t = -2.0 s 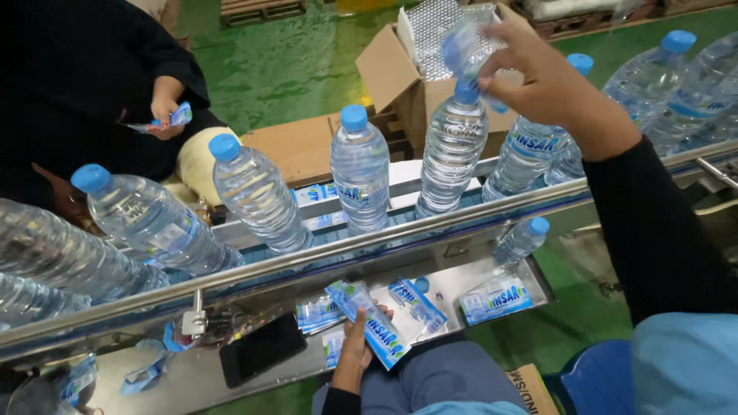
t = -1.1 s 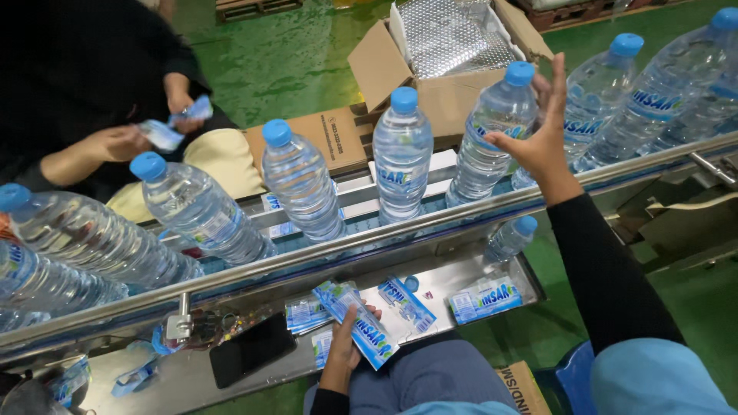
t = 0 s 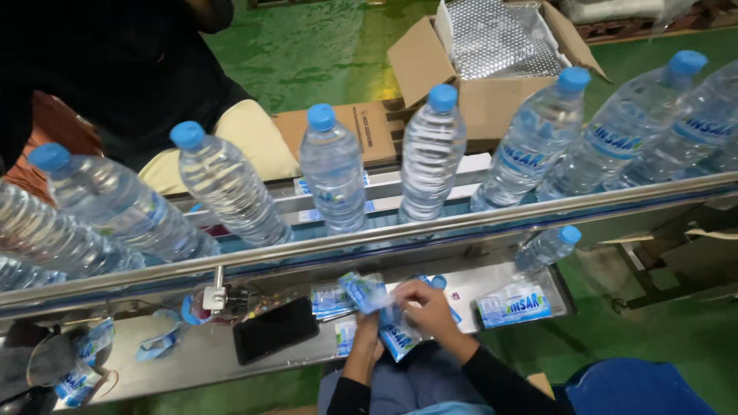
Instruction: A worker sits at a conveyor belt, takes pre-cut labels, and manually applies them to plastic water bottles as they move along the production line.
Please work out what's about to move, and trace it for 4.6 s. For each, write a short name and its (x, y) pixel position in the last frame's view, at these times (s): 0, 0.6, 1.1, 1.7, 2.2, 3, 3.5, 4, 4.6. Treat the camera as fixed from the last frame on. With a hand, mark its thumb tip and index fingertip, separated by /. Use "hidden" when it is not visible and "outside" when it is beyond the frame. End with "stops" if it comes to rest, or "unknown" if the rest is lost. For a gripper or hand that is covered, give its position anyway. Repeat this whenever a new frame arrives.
blue label sleeve: (371, 293) (486, 97) (507, 143) (543, 151) (702, 134) stops
blue label sleeve: hidden hidden hidden hidden hidden (439, 94) (470, 125) (515, 133) (553, 144)
left hand: (378, 301)/(379, 293) (371, 298)/(388, 294) (375, 298)/(385, 296) (389, 302)/(389, 296) (395, 308)/(387, 303) (372, 296)/(384, 289) stops
right hand: (401, 294)/(401, 295) (484, 89)/(491, 66) (495, 144)/(583, 62) (510, 153)/(624, 112) (386, 318)/(392, 290) (458, 82)/(465, 79) (460, 124)/(508, 51) (495, 111)/(582, 48) (529, 125)/(623, 85)

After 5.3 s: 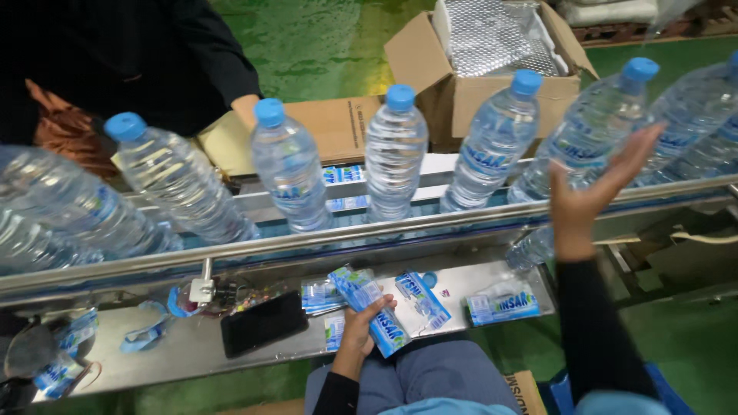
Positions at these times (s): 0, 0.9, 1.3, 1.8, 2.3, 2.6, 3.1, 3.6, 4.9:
blue label sleeve: hidden (481, 79) (516, 80) (526, 120) (554, 136) (569, 140) (596, 143) stops
blue label sleeve: hidden hidden hidden hidden hidden hidden hidden (472, 171) (518, 159)
left hand: (384, 301)/(383, 291) (360, 292)/(378, 288) (361, 292)/(379, 289) (356, 293)/(377, 290) (355, 293)/(375, 291) (378, 303)/(377, 290) (382, 302)/(376, 296) (364, 296)/(380, 288) (366, 294)/(379, 289)
right hand: (551, 166)/(654, 138) (476, 94)/(482, 79) (489, 82)/(520, 47) (509, 118)/(593, 37) (529, 127)/(632, 79) (534, 130)/(641, 114) (373, 316)/(379, 286) (491, 186)/(499, 185) (504, 145)/(603, 86)

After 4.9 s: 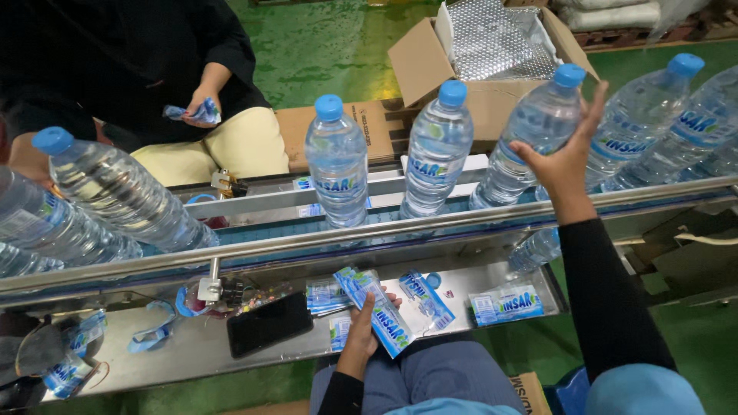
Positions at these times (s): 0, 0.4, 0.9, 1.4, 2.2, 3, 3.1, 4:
blue label sleeve: (525, 157) (560, 148) (560, 148) (560, 148) (560, 148) hidden hidden hidden
blue label sleeve: hidden hidden hidden hidden hidden (385, 277) (391, 289) (427, 100)
left hand: (371, 293)/(384, 288) (391, 304)/(389, 294) (379, 293)/(380, 294) (379, 287)/(381, 299) stops
right hand: (509, 145)/(607, 87) (463, 240)/(501, 213) (374, 320)/(380, 288) (377, 303)/(380, 287) (378, 301)/(381, 288) (390, 291)/(396, 271) (405, 290)/(403, 270) (413, 80)/(424, 60)

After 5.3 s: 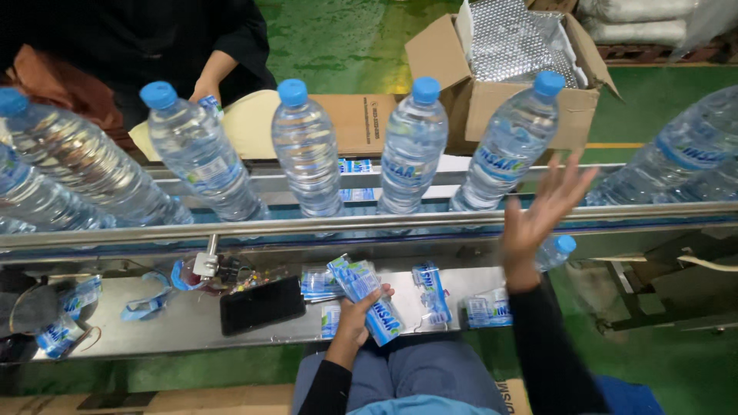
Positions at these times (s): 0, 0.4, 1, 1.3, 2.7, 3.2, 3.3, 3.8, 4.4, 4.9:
blue label sleeve: hidden (373, 286) (401, 153) (392, 104) (501, 165) stops
blue label sleeve: hidden hidden hidden hidden hidden (360, 289) (370, 286) (379, 112) (398, 136) (436, 154)
left hand: (380, 291)/(380, 285) (380, 287)/(372, 284) (363, 285)/(373, 285) (366, 284)/(374, 284) (376, 293)/(378, 291) (374, 292)/(369, 286) (372, 291)/(368, 285) (360, 283)/(375, 284) stops
right hand: (515, 199)/(595, 172) (394, 281)/(396, 278) (425, 187)/(433, 189) (396, 80)/(399, 63) (435, 257)/(483, 226) (381, 293)/(383, 295) (398, 282)/(400, 280) (427, 134)/(433, 143) (400, 120)/(436, 44) (443, 147)/(478, 75)

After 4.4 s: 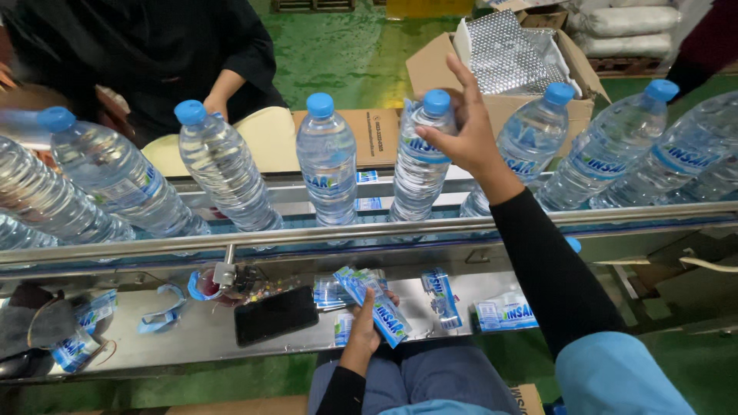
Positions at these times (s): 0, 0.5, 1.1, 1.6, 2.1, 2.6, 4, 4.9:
blue label sleeve: (424, 138) (457, 155) (495, 162) (664, 154) stops
blue label sleeve: hidden hidden hidden hidden (413, 207) (406, 103) (519, 161) (616, 163)
left hand: (371, 289)/(382, 287) (367, 290)/(379, 288) (384, 298)/(381, 287) (379, 293)/(375, 292) (367, 295)/(382, 290) (372, 292)/(385, 289) (386, 289)/(386, 281) (384, 296)/(373, 289)
right hand: (415, 128)/(449, 58) (455, 152)/(485, 86) (476, 163)/(551, 106) (378, 312)/(387, 273) (431, 220)/(437, 220) (412, 104)/(406, 70) (470, 163)/(550, 122) (403, 293)/(407, 296)

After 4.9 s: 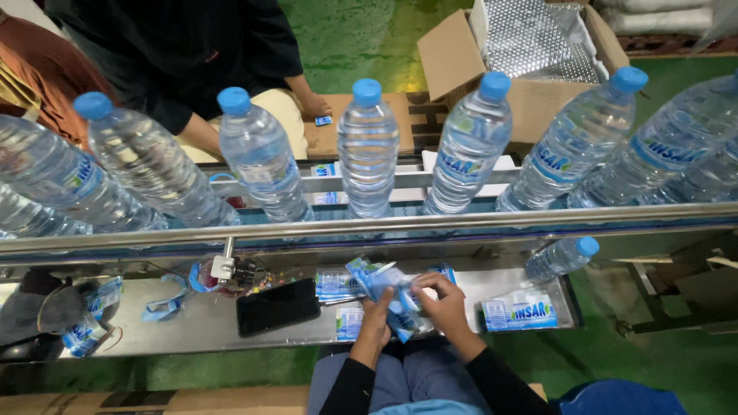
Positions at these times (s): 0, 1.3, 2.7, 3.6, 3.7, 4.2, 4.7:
blue label sleeve: (392, 285) (449, 152) (601, 179) stops
blue label sleeve: hidden hidden hidden (433, 74) (450, 86) (473, 128) (504, 138)
left hand: (391, 288)/(381, 279) (386, 285)/(400, 283) (399, 289)/(395, 285) (385, 285)/(402, 287) (385, 285)/(403, 287) (382, 288)/(399, 285) (381, 287)/(396, 285)
right hand: (411, 286)/(415, 289) (452, 144)/(515, 54) (407, 301)/(407, 298) (425, 104)/(433, 65) (448, 96)/(453, 77) (460, 126)/(523, 47) (497, 125)/(579, 59)

